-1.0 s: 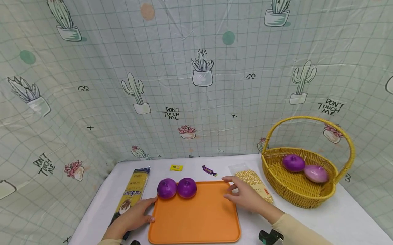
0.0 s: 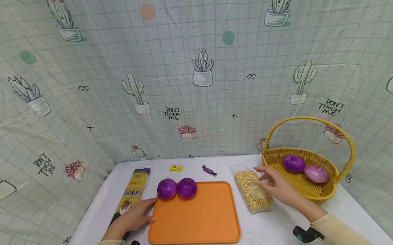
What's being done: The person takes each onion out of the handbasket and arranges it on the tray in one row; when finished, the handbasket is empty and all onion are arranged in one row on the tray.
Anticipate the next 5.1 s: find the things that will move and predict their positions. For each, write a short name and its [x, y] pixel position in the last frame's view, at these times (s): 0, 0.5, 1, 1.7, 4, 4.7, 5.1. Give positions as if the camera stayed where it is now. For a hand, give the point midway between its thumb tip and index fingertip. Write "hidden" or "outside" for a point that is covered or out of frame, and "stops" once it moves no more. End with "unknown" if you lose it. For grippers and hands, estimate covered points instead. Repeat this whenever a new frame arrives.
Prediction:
right hand: [255, 175] [275, 166] [289, 163] [294, 160] [287, 165] stops

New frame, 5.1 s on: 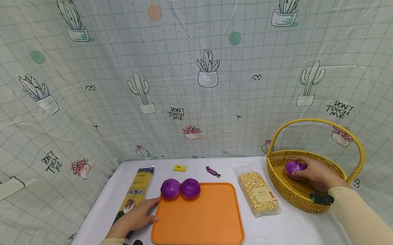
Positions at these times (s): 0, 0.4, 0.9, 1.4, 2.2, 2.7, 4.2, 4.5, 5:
dark purple onion: [296, 168] [294, 169] [295, 171] [295, 173] [288, 176] [280, 180] [243, 191] [235, 192] [227, 192]
right hand: [291, 167] [289, 167] [290, 170] [290, 170] [283, 175] [275, 178] [239, 189] [232, 191] [223, 191]

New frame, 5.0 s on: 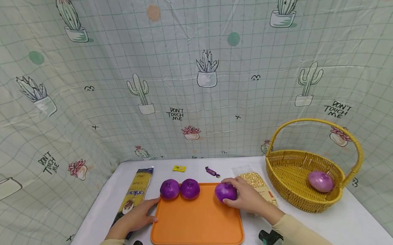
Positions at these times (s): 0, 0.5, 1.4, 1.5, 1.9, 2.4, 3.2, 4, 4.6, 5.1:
dark purple onion: [226, 193] [220, 191] [211, 188] stops
right hand: [222, 191] [216, 190] [210, 186] [209, 186] [208, 185] [209, 184] [216, 185] [225, 184] [239, 181] [251, 180]

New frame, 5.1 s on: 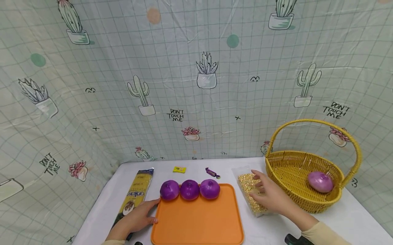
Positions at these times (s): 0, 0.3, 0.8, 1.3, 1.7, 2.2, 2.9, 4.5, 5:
light purple onion: [321, 182] [321, 182] [321, 182] [321, 182] [321, 182] [314, 179] [306, 181] [303, 179] [302, 179]
right hand: [251, 180] [260, 179] [276, 174] [293, 172] [308, 169] [307, 170] [303, 176] [299, 174] [297, 175]

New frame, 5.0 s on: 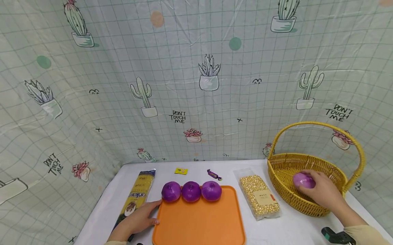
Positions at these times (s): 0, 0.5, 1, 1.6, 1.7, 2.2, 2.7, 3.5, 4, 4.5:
light purple onion: [304, 182] [301, 181] [294, 183] [277, 192] [274, 193] [259, 197] [247, 194] [233, 191] stops
right hand: [299, 178] [294, 178] [287, 180] [269, 189] [266, 190] [254, 194] [243, 192] [230, 189] [227, 190] [227, 190]

